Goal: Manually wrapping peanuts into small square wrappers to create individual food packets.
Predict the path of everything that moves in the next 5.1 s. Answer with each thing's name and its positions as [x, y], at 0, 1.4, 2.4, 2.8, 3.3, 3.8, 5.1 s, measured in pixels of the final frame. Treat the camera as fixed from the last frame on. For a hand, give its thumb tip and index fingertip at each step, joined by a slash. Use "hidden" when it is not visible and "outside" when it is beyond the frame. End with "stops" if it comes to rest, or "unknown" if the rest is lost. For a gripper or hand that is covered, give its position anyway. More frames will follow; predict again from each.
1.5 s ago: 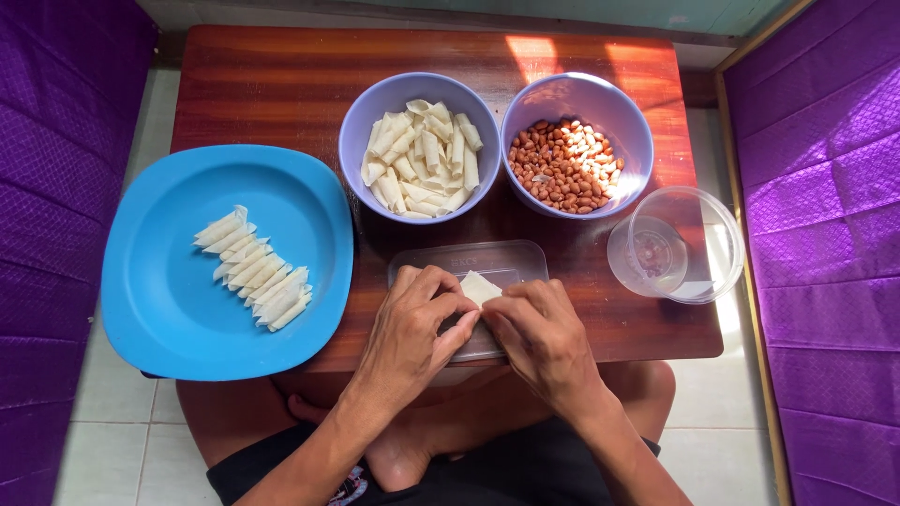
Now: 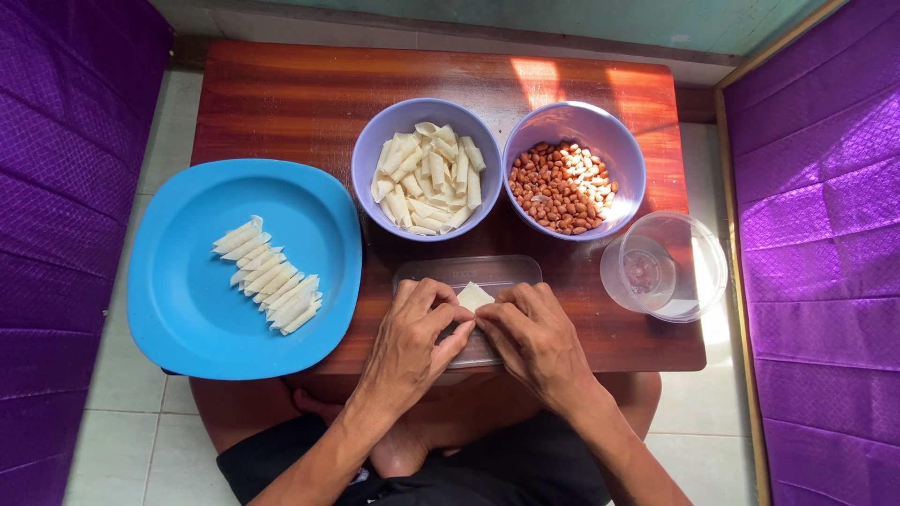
white rolled peanut wrapper: [474, 299] [470, 295] [469, 291] [466, 287] [484, 317] [472, 302] [465, 310]
left hand: [471, 324]/[468, 324] [469, 316]/[469, 312] [468, 307]/[465, 307] [462, 304]/[461, 304] [469, 320]/[482, 300] [468, 310]/[468, 305] [483, 330]/[458, 314]
right hand: [480, 316]/[480, 316] [480, 305]/[475, 307] [477, 300]/[471, 303] [471, 296]/[469, 294] [487, 313]/[475, 334] [491, 301]/[470, 295] [473, 323]/[460, 319]

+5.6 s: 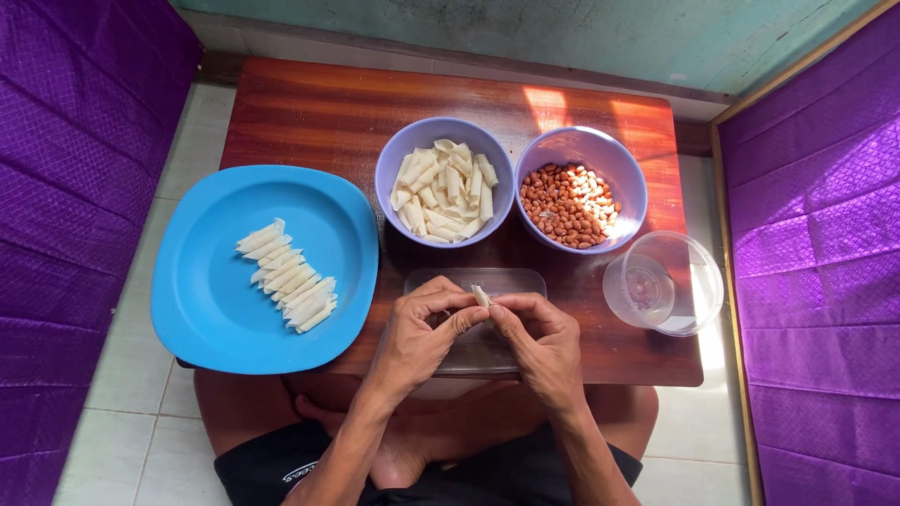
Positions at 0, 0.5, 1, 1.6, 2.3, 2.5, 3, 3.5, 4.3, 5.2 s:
white rolled peanut wrapper: [482, 298] [479, 306] [492, 316] [515, 303] [562, 288] [567, 292] [549, 290] [513, 315] [500, 317] [345, 312]
left hand: [492, 310]/[490, 304] [490, 325]/[468, 316] [489, 313]/[493, 308] [522, 321]/[522, 306] [570, 296]/[560, 255] [569, 308]/[564, 257] [550, 312]/[545, 268] [524, 333]/[527, 324] [503, 331]/[506, 315] [346, 321]/[348, 309]
right hand: [490, 311]/[488, 305] [495, 325]/[479, 314] [502, 331]/[492, 324] [521, 322]/[519, 302] [656, 282]/[659, 274] [595, 329]/[602, 300] [561, 323]/[556, 300] [525, 331]/[510, 324] [532, 327]/[521, 316] [356, 317]/[347, 314]

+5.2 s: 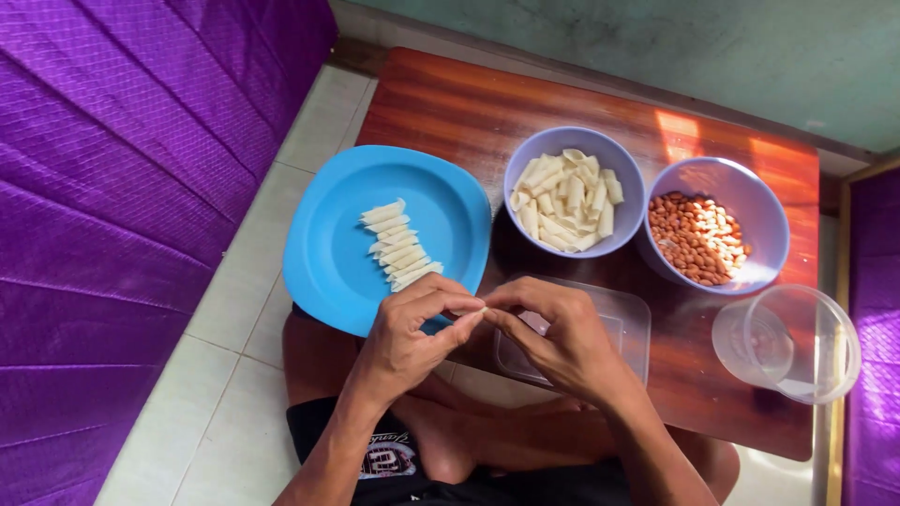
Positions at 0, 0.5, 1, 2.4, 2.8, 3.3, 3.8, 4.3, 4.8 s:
white rolled peanut wrapper: [481, 309] [373, 193] [375, 199] stops
left hand: [478, 318]/[483, 307] [354, 195]/[358, 193] [351, 198]/[348, 217] [355, 194]/[339, 217] [354, 197]/[341, 221] [355, 196]/[345, 218] [350, 188]/[331, 213] [349, 182]/[337, 209] [483, 215]/[487, 214]
right hand: [491, 316]/[483, 311] [376, 189]/[375, 187] [377, 191]/[383, 199] [375, 187]/[380, 197] [373, 194]/[377, 197] [374, 192]/[376, 197] [376, 187]/[377, 193] [381, 184]/[377, 190] [576, 240]/[563, 226]

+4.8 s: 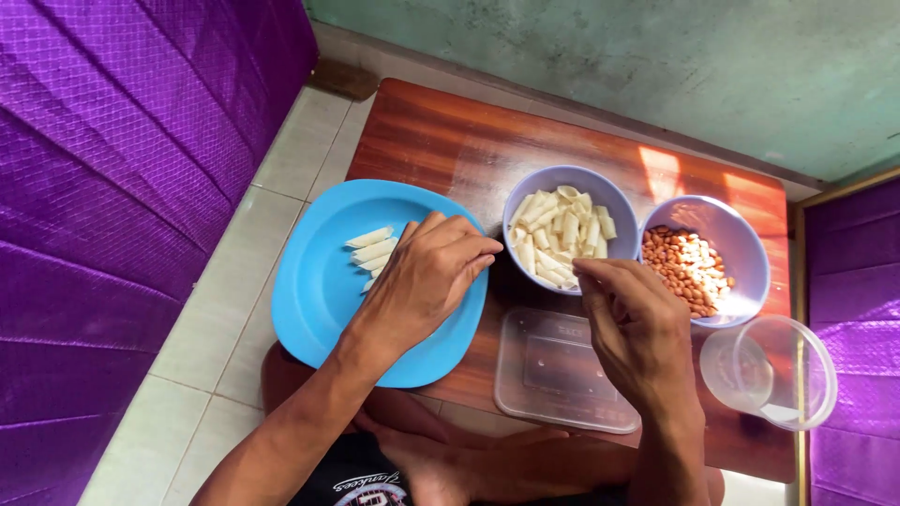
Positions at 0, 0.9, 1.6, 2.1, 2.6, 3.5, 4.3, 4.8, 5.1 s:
white square wrapper: hidden hidden [649, 347] [647, 354] [624, 354] [610, 365] [602, 372] [600, 376] [603, 381]
left hand: [492, 257]/[495, 255] [550, 243]/[543, 241] [636, 343]/[653, 353] [635, 363]/[631, 346] [618, 357]/[615, 355] [616, 352]/[613, 368] [602, 364]/[601, 358] [601, 369]/[603, 349] [607, 364]/[604, 364]
right hand: [585, 282]/[573, 268] [666, 299]/[654, 290] [651, 349]/[659, 319] [658, 359]/[679, 344] [632, 365]/[653, 335] [625, 368]/[615, 360] [604, 379]/[608, 356] [614, 383]/[612, 380] [613, 378]/[612, 365]

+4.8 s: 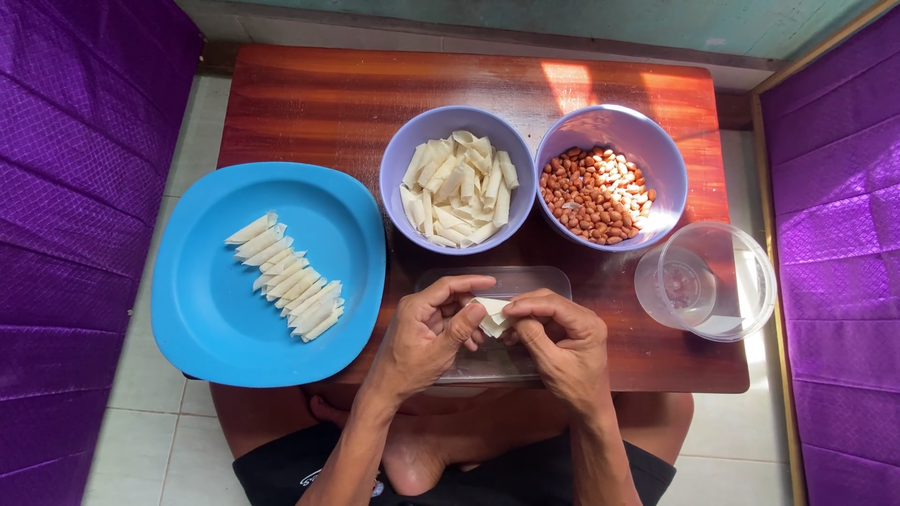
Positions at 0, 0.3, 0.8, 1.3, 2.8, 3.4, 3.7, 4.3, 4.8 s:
white square wrapper: [492, 315] [493, 320] [496, 311] [494, 311] [507, 332] [513, 319] [510, 324] [509, 334] [509, 333]
left hand: [484, 309]/[493, 286] [493, 302]/[496, 301] [484, 306]/[494, 295] [478, 284]/[496, 296] [495, 319]/[499, 290] [498, 303]/[506, 295] [494, 302]/[502, 304] [499, 320]/[501, 325] [500, 309]/[506, 312]
right hand: [511, 318]/[507, 316] [503, 314]/[499, 301] [515, 308]/[513, 285] [513, 298]/[513, 279] [523, 355]/[515, 336] [538, 317]/[536, 305] [535, 325]/[531, 315] [529, 329]/[526, 323] [527, 320]/[526, 313]

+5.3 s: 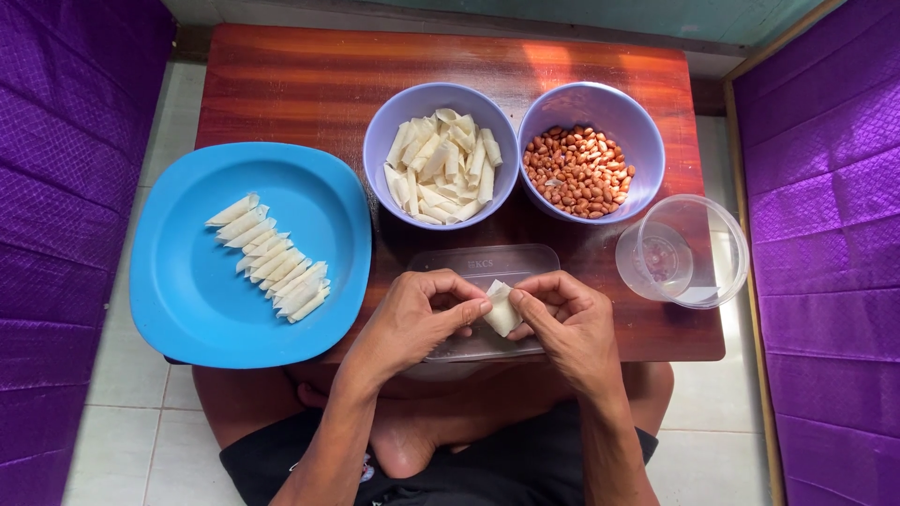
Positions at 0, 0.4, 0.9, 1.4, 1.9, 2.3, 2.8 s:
white square wrapper: [501, 309] [495, 310] [491, 309] [504, 295] [506, 292] [497, 286] [493, 288]
left hand: [487, 312]/[488, 305] [480, 306]/[483, 306] [479, 307]/[479, 284] [498, 287]/[498, 283] [506, 280]/[502, 280] [497, 256]/[490, 283] [496, 258]/[462, 298]
right hand: [514, 296]/[515, 289] [510, 299]/[510, 292] [508, 299]/[509, 290] [525, 282]/[516, 266] [511, 293]/[508, 283] [506, 274]/[504, 272] [502, 271]/[502, 257]

